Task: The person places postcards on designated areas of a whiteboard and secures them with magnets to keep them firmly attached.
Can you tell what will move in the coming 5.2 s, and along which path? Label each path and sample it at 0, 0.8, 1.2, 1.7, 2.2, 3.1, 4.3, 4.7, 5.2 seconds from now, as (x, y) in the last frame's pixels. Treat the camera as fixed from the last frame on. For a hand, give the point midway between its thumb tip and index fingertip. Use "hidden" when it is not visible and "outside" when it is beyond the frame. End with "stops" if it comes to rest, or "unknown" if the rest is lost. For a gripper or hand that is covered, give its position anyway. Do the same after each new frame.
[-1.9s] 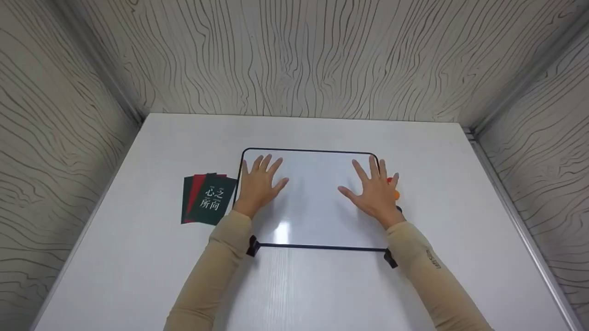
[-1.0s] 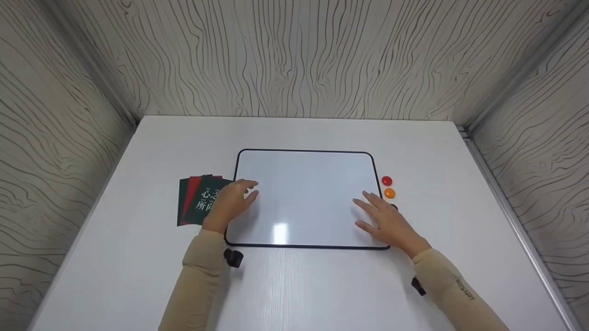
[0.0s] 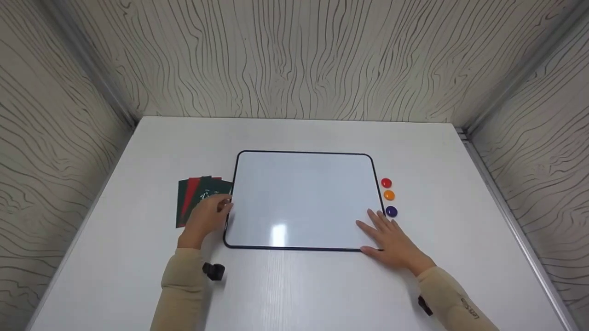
dark green postcard with white Chinese characters: (208, 195) (208, 195) (208, 195) (208, 203) (207, 202) (206, 200) (222, 192) (232, 193) (242, 194)
left hand: (239, 209) (212, 210) (206, 213) (198, 220) (197, 223) (197, 219) (213, 212) (224, 212) (235, 211)

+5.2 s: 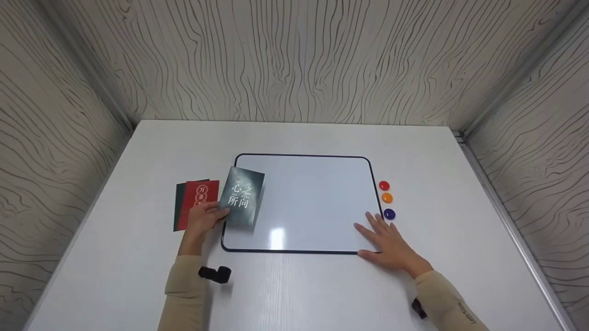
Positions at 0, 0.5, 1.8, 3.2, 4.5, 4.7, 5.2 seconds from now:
dark green postcard with white Chinese characters: (240, 197) (251, 196) (283, 202) (310, 209) (327, 214) stops
left hand: (233, 215) (243, 215) (276, 221) (304, 228) (323, 233) stops

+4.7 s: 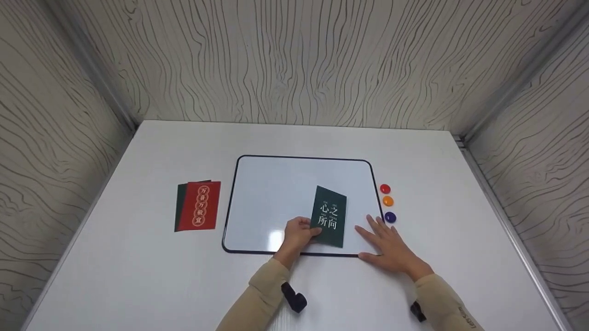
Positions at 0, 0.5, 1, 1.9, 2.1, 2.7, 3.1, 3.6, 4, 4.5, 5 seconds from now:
dark green postcard with white Chinese characters: (328, 216) (331, 218) (333, 219) (337, 219) stops
left hand: (324, 235) (325, 236) (327, 237) (332, 239) (333, 240) (333, 239) (328, 240) (334, 242) (342, 251) (343, 255) unknown

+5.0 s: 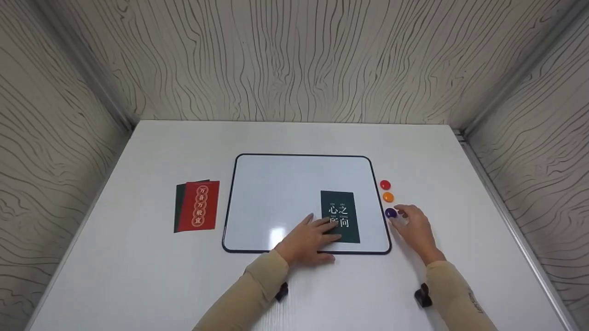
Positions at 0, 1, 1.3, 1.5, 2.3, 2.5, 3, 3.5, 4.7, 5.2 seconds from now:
dark green postcard with white Chinese characters: (341, 217) (347, 216) (350, 216) (352, 216) (357, 217) stops
round blue magnet: (390, 212) (391, 213) (390, 213) (390, 213) (390, 213) (391, 211) (387, 207) (382, 204) (371, 197) (365, 194)
right hand: (400, 221) (400, 221) (399, 222) (399, 221) (398, 221) (398, 219) (395, 215) (390, 212) (378, 205) (374, 202)

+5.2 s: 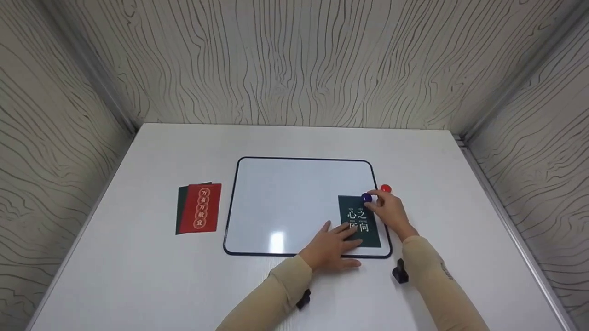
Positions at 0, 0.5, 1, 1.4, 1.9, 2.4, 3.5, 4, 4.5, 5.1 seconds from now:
right hand: (374, 206) (370, 206) (365, 205) (364, 203) (364, 203) (364, 204) (367, 205) (371, 215) (369, 223) (371, 233)

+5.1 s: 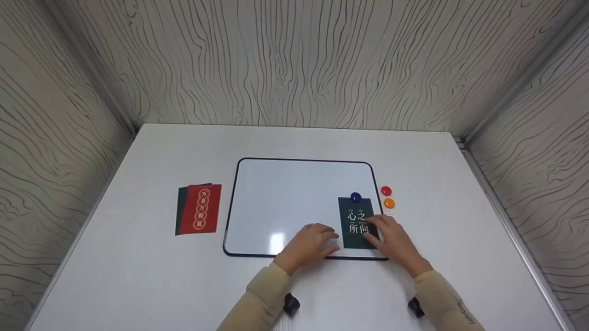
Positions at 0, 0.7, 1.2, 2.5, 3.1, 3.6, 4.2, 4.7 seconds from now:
left hand: (345, 249) (334, 241) (320, 234) (293, 221) (277, 217) (263, 218) (246, 214) (235, 214)
right hand: (371, 235) (364, 247) stops

